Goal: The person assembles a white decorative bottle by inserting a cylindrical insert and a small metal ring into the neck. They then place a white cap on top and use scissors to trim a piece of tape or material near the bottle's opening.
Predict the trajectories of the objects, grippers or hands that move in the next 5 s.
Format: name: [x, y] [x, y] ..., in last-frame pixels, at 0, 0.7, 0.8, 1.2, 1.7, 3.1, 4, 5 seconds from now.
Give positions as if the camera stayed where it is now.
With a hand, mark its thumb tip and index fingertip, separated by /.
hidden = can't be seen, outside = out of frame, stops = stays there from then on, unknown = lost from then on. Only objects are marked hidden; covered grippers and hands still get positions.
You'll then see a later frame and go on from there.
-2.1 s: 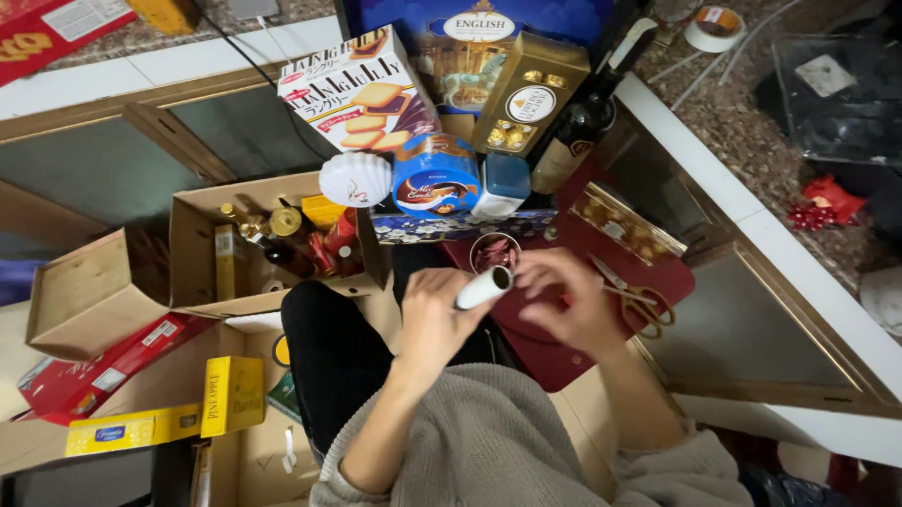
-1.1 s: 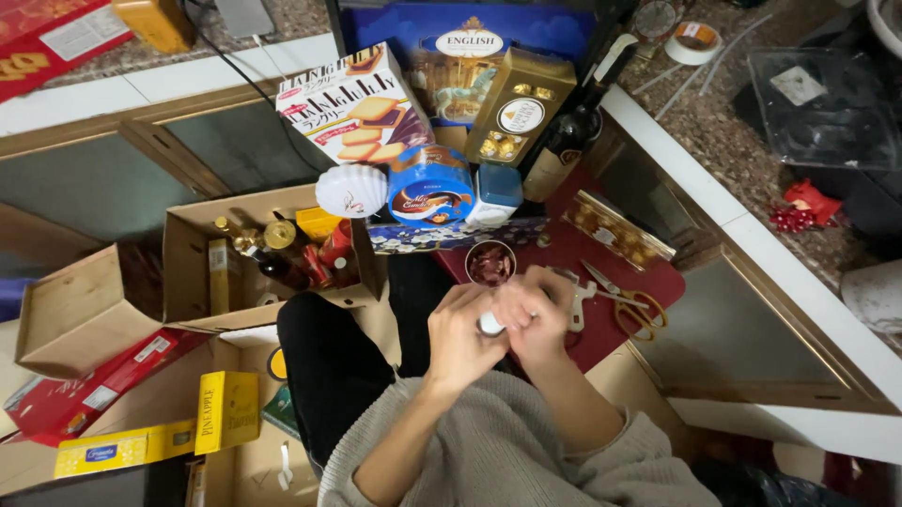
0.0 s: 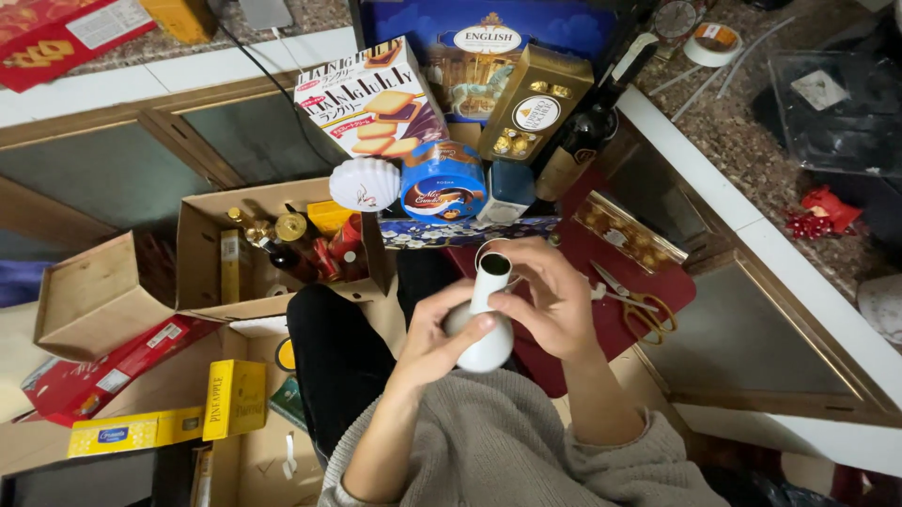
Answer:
white conical bottle top: [481, 342] [464, 387] [470, 392] [478, 413] [491, 369] [481, 375] [496, 356] [481, 340]
white cylindrical neck tube: [489, 283] [474, 323] [480, 326] [496, 340] [485, 305] [483, 317] [493, 291] [472, 273]
left hand: [494, 323]/[497, 305] [479, 320]/[497, 316] [490, 320]/[498, 304] [497, 336]/[524, 349] [493, 293]/[515, 309] [483, 300]/[494, 314] [525, 358]/[518, 324] [491, 323]/[486, 300]
right hand: [487, 300]/[499, 248] [489, 319]/[489, 315] [492, 320]/[495, 320] [505, 338]/[517, 352] [491, 246]/[502, 289] [524, 254]/[498, 303] [477, 229]/[480, 294] [479, 276]/[484, 198]

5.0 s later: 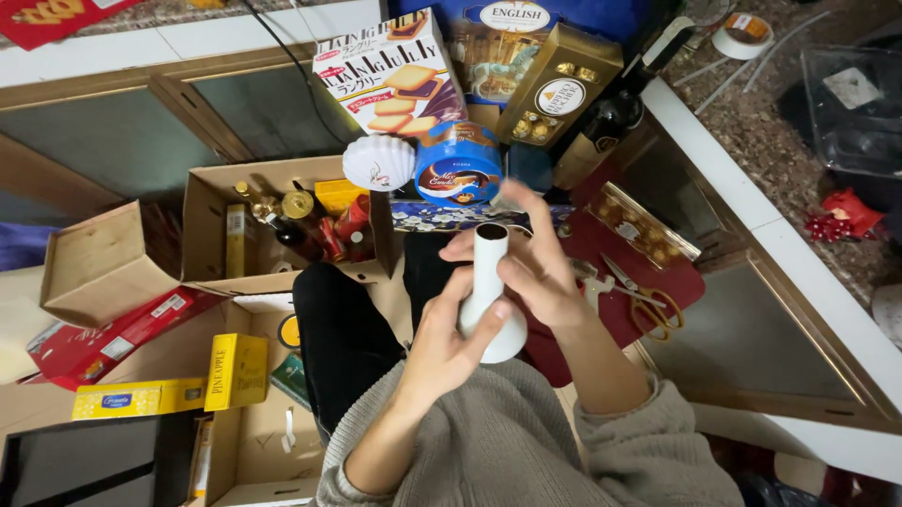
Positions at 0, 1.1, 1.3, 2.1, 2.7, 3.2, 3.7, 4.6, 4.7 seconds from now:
white conical bottle top: [495, 328] [459, 288] [502, 267] [513, 245] [508, 283] [510, 262] [512, 273] [706, 212] [702, 246]
white cylindrical neck tube: [489, 261] [383, 272] [414, 282] [477, 259] [471, 277] [475, 268] [479, 261] [442, 334] [428, 321]
left hand: [506, 312]/[501, 289] [399, 285]/[375, 246] [440, 290]/[402, 250] [493, 244]/[473, 248] [495, 282]/[464, 281] [466, 255]/[457, 259] [490, 267]/[468, 255] [476, 299]/[458, 321] [456, 293]/[442, 320]
right hand: [497, 264]/[504, 185] [465, 344]/[462, 229] [490, 281]/[489, 209] [479, 254]/[492, 215] [481, 288]/[481, 259] [484, 302]/[501, 233] [484, 275]/[497, 250] [665, 239]/[680, 197] [692, 263]/[717, 210]

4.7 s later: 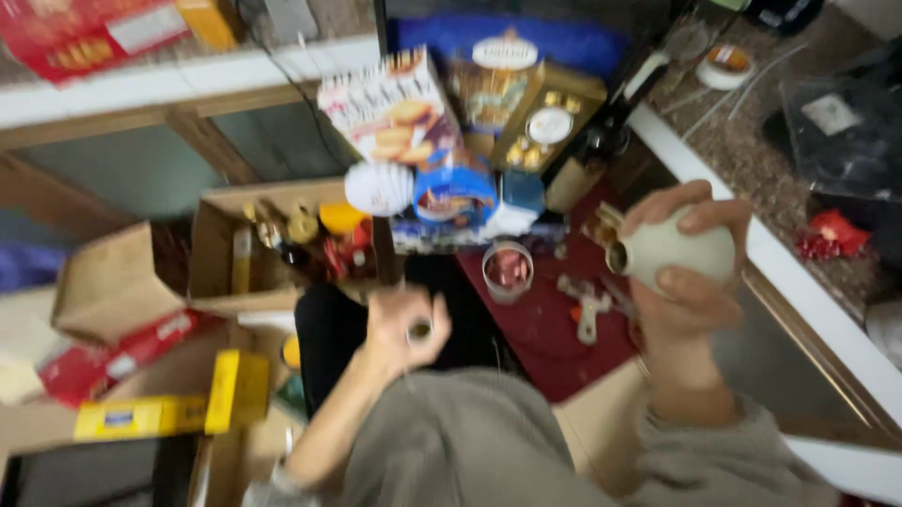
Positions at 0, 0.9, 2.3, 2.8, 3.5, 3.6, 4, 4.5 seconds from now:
white conical bottle top: [676, 252] [599, 249] [519, 247] [509, 253] [491, 249] [498, 256] [499, 273] [500, 289]
white cylindrical neck tube: [419, 331] hidden [538, 314] stops
white bottle base with candies: [507, 270] [507, 270] [496, 315] [488, 322] [473, 314] [478, 321] [477, 337] [477, 363]
small white cap: [560, 251] [560, 251] [560, 251] [560, 251] [560, 251] [560, 251] [547, 247] [526, 240]
left hand: [445, 302]/[431, 330] [544, 324]/[552, 318] [543, 310]/[513, 243] [538, 308]/[504, 249] [514, 303]/[477, 236] [519, 308]/[485, 239] [521, 332]/[485, 243] [523, 357]/[486, 256]
right hand: [668, 269]/[689, 218] [638, 229]/[599, 220] [538, 231]/[512, 217] [519, 233]/[507, 218] [568, 237]/[570, 228] [556, 246]/[565, 229] [589, 232]/[590, 216] [538, 249]/[535, 228]

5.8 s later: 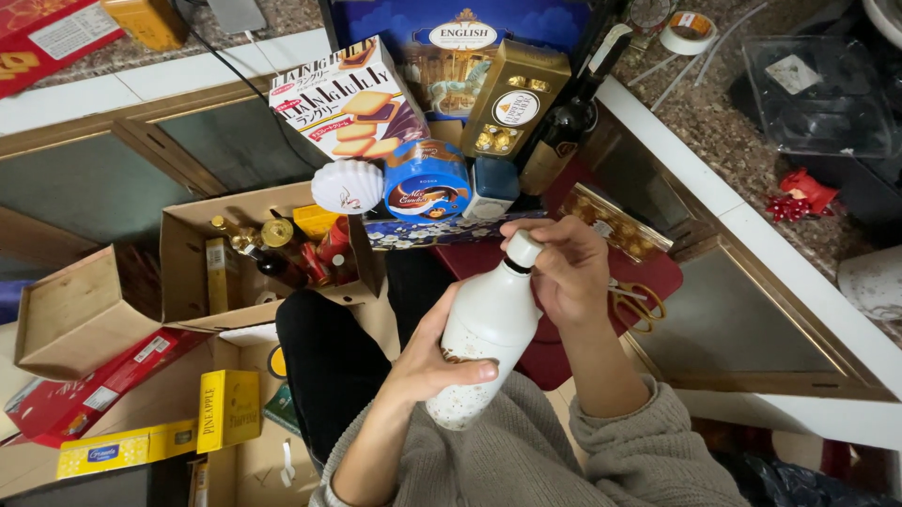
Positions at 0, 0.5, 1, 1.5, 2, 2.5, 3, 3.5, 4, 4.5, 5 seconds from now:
white conical bottle top: [498, 306] [499, 312] [515, 321] [504, 295] [497, 263] [494, 263] [489, 262] [489, 266] [484, 272] [484, 260] [508, 260]
white bottle base with candies: [465, 384] [468, 389] [487, 398] [483, 345] hidden hidden hidden hidden hidden hidden [498, 293]
small white cap: [524, 249] [525, 263] [540, 274] [533, 257] hidden hidden hidden hidden hidden hidden [526, 227]
left hand: [501, 383]/[492, 286] [511, 389]/[496, 283] [528, 388]/[507, 290] [523, 347]/[475, 259] [512, 293]/[486, 239] [508, 294]/[484, 231] [517, 282]/[487, 233] [519, 284]/[489, 234] [512, 287]/[488, 239] [515, 291]/[483, 230] [535, 299]/[495, 230]
right hand: [540, 259]/[537, 242] [540, 268]/[522, 251] [559, 266]/[526, 269] [538, 254]/[518, 244] [519, 244]/[502, 245] [485, 246]/[497, 241] [471, 234]/[473, 241] [469, 242]/[457, 236] [458, 240]/[473, 238] [462, 227]/[461, 241] [503, 179]/[464, 216]

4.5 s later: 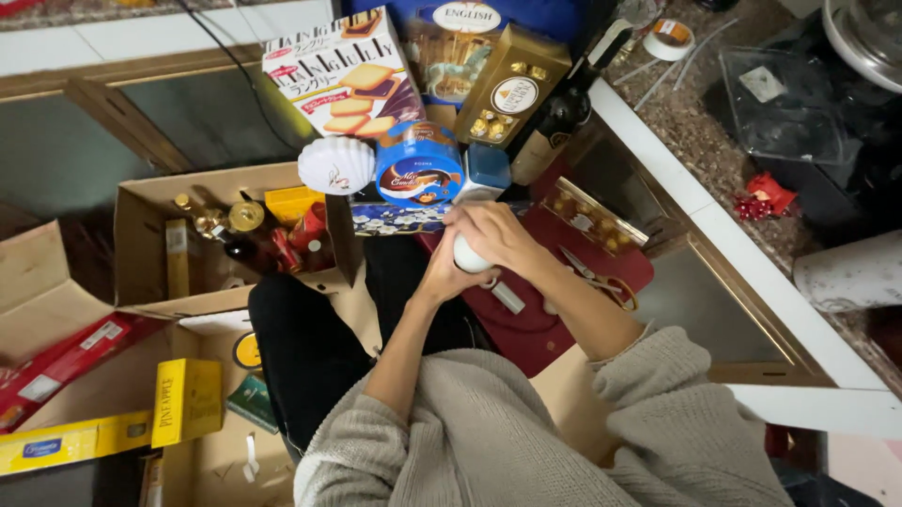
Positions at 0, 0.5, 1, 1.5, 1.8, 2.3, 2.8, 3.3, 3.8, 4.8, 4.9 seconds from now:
white conical bottle top: [472, 253] [502, 251] [503, 286] [515, 296] [510, 298] [513, 302] [509, 305] [506, 313] [484, 298] [453, 288] [451, 292]
white bottle base with candies: hidden [491, 283] [470, 366] [485, 379] [474, 377] [476, 379] [469, 381] [478, 392] [453, 367] hidden hidden
small white cap: hidden [525, 217] [525, 240] [539, 240] [538, 250] [543, 251] [541, 253] [539, 255] [520, 249] [525, 280] [525, 280]
left hand: [502, 285]/[471, 225] [528, 289]/[488, 222] [536, 340]/[497, 255] [552, 355]/[514, 257] [546, 358]/[502, 270] [534, 349]/[497, 272] [530, 356]/[499, 267] [530, 383]/[513, 274] [503, 360]/[487, 265] [480, 340]/[450, 245] [479, 344]/[449, 246]
right hand: [455, 218]/[453, 232] [505, 169]/[461, 206] [500, 184]/[455, 250] [539, 183]/[487, 274] [532, 209]/[482, 265] [534, 217]/[489, 257] [514, 246]/[465, 236] [539, 272]/[534, 241] [519, 269]/[507, 250] [491, 310]/[500, 289] [498, 296]/[509, 276]

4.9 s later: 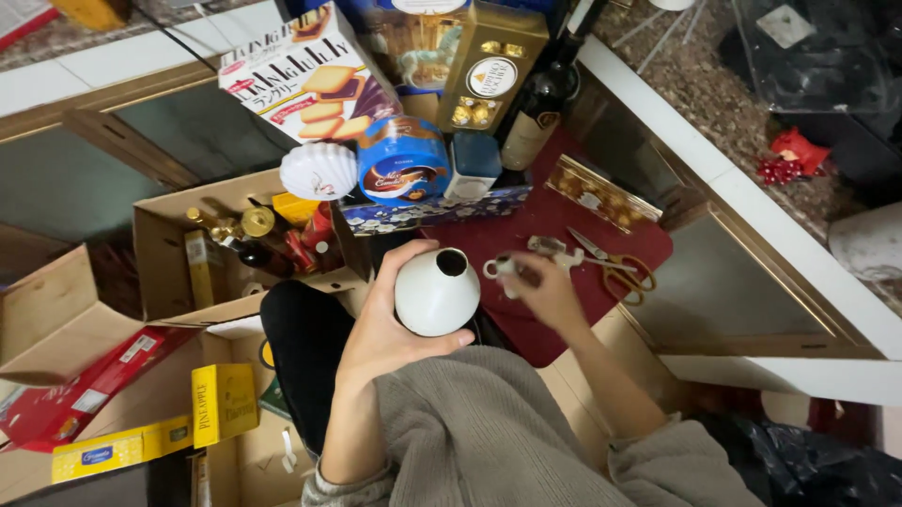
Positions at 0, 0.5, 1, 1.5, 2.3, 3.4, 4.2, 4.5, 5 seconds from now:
white conical bottle top: [437, 290] [437, 296] [437, 301] [432, 297] [431, 294] [445, 294] [450, 298] [438, 320] [401, 326]
white cylindrical neck tube: [509, 273] [512, 220] [499, 226] [500, 239] [503, 247] [483, 235] [476, 236] [476, 236] hidden
small white cap: [525, 266] [525, 266] [525, 266] [525, 266] [525, 266] hidden [515, 239] [493, 232] [406, 264]
left hand: [470, 343]/[432, 242] [469, 351]/[431, 251] [468, 354]/[431, 255] [466, 347]/[425, 252] [466, 342]/[425, 246] [478, 354]/[435, 250] [481, 358]/[440, 252] [473, 375]/[429, 267] [447, 374]/[381, 271]
right hand: [502, 282]/[513, 260] [540, 210]/[493, 191] [533, 224]/[502, 191] [474, 261]/[507, 227] [474, 260]/[492, 224] [482, 249]/[490, 219] [518, 254]/[520, 227] [516, 242]/[498, 201] [439, 282]/[421, 233]

